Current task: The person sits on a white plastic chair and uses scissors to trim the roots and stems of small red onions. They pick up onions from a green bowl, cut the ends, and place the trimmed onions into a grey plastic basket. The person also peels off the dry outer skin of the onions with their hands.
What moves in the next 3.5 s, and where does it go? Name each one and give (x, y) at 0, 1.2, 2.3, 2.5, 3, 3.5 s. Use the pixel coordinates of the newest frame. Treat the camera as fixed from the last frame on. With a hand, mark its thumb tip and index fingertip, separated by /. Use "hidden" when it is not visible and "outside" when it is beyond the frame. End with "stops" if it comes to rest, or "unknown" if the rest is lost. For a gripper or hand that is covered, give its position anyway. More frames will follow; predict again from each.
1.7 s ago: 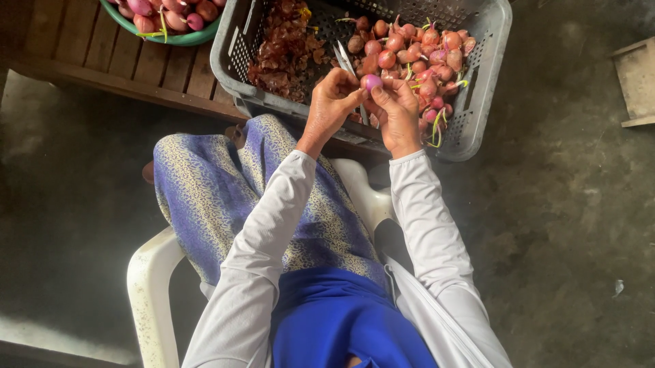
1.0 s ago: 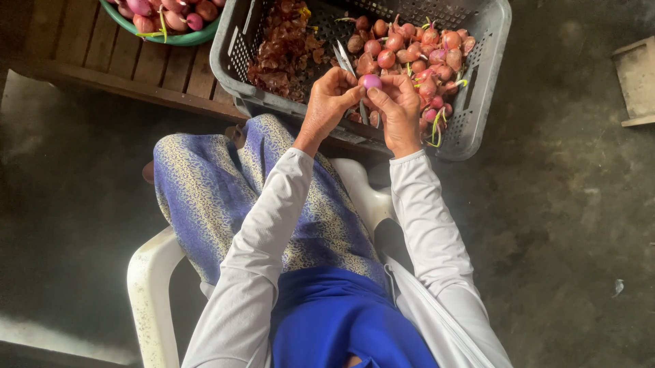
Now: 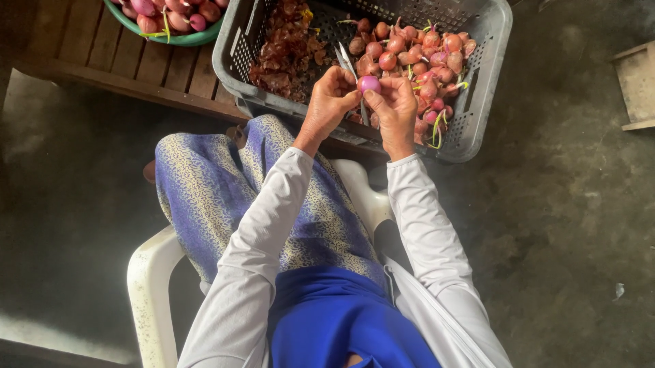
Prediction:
left hand: (360, 91)/(351, 87) (360, 91)/(362, 84) (360, 93)/(360, 76) (360, 93)/(362, 82) (358, 91)/(360, 90) (358, 94)/(355, 87)

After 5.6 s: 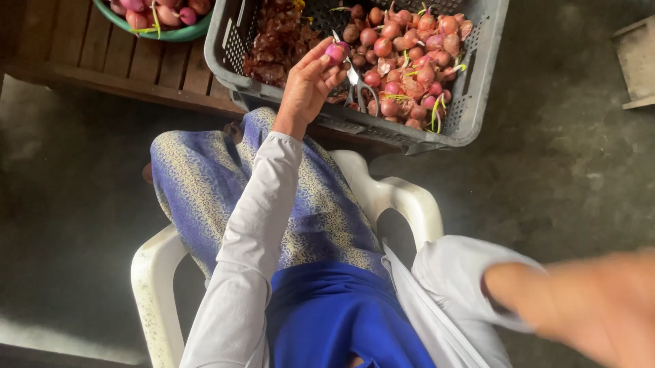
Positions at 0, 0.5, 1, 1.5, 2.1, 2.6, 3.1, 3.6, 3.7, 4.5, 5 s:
small purple peeled onion: (335, 53) (361, 65) (362, 73) (362, 75) (359, 66) (366, 68) (358, 64) (360, 69) stops
left hand: (329, 59)/(331, 40) (352, 70)/(359, 48) (357, 72)/(365, 59) (354, 68)/(366, 61) (346, 62)/(357, 61) (355, 75)/(359, 58) (351, 70)/(355, 47) (354, 76)/(357, 54) (355, 77)/(358, 55) (355, 73)/(363, 56) (363, 86)/(363, 53)
right hand: (519, 252)/(579, 249) (374, 75)/(383, 66) (358, 80)/(373, 69) (357, 82)/(376, 72) (366, 78)/(381, 70) (365, 79)/(375, 73) (364, 78)/(372, 73) (360, 82)/(368, 75) (361, 84)/(369, 77) (385, 72)/(383, 78) (376, 72)/(376, 67)

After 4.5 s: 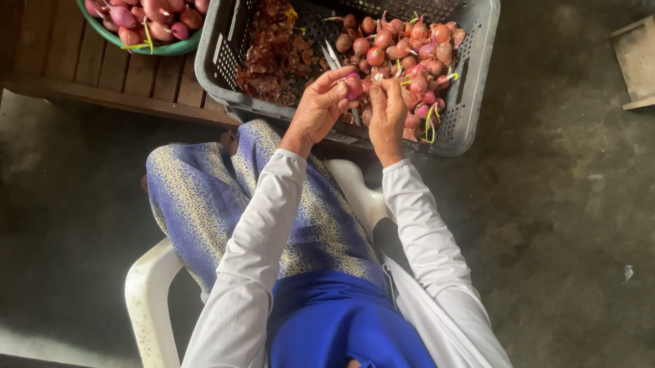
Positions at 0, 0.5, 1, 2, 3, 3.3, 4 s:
small purple peeled onion: (352, 86) (355, 84) (355, 86) (351, 80) (313, 48) outside hidden
left hand: (346, 87)/(353, 69) (354, 99)/(353, 67) (353, 98)/(356, 69) (343, 85)/(349, 71) (307, 47)/(307, 31) outside outside
right hand: (375, 86)/(373, 92) (366, 87)/(365, 82) (369, 90)/(368, 89) (349, 97)/(361, 77) (337, 106)/(341, 95) (338, 108)/(337, 109) (340, 108)/(338, 111)

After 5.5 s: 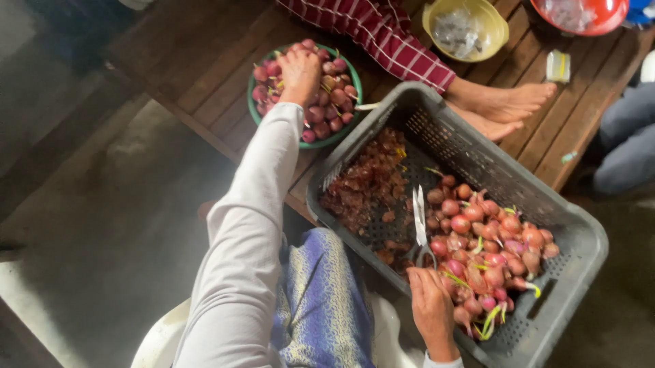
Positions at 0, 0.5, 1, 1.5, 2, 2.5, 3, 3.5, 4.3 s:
grey-handled metal scissors: (422, 235) (422, 235) (425, 223) (498, 257) (481, 245) (441, 252) (431, 256) (435, 259) (440, 259)
small brownish unpeeled onion: hidden hidden hidden hidden (446, 197) (412, 202) (414, 218) stops
left hand: (312, 64)/(309, 58) (304, 90)/(327, 62) (407, 141)/(415, 125) (427, 205)/(439, 193) (455, 200)/(457, 193) (407, 198)/(415, 197) (408, 219)/(420, 213) (416, 236)/(418, 209) (414, 235)/(419, 203)
right hand: (415, 275)/(409, 270) (444, 272)/(449, 265) (414, 253)/(425, 241) (481, 277)/(491, 272) (460, 273)/(481, 258) (404, 300)/(446, 268) (402, 300)/(449, 270) (411, 306)/(452, 277) (428, 301)/(457, 278)

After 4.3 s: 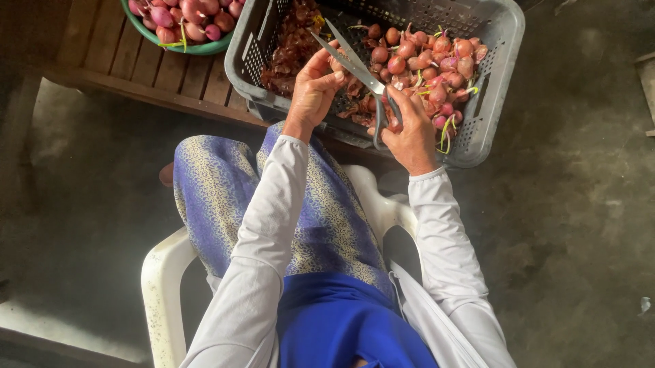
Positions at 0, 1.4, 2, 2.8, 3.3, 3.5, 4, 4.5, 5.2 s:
left hand: (344, 75)/(337, 42) (335, 58)/(347, 60) (331, 58)/(346, 47) (335, 60)/(348, 50) (330, 59)/(342, 44) (335, 66)/(343, 43) stops
right hand: (377, 129)/(390, 87) (368, 128)/(386, 94) (363, 137)/(385, 93) (362, 137)/(385, 94) (360, 137)/(388, 94) (358, 140)/(385, 92) (366, 130)/(387, 95) (358, 138)/(387, 95) (367, 125)/(390, 95)

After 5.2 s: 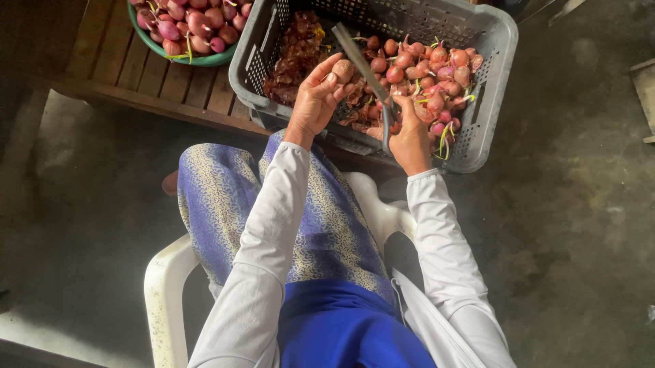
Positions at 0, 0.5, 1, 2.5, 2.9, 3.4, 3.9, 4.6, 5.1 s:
grey-handled metal scissors: (377, 87) (372, 96) (371, 95) (374, 96) (369, 95) (370, 91) (370, 93) (381, 88) (404, 102)
left hand: (337, 76)/(340, 55) (332, 69)/(344, 58) (330, 67)/(343, 55) (328, 62)/(330, 81) (324, 62)/(344, 54) (330, 71)/(335, 53) (333, 73)/(337, 53) (334, 74)/(334, 56) (344, 82)/(344, 61)
right hand: (367, 132)/(389, 104) (366, 139)/(387, 102) (360, 144)/(385, 101) (371, 135)/(391, 104) (359, 144)/(386, 99) (369, 134)/(389, 102) (360, 143)/(389, 100) (360, 140)/(394, 98) (416, 130)/(422, 106)

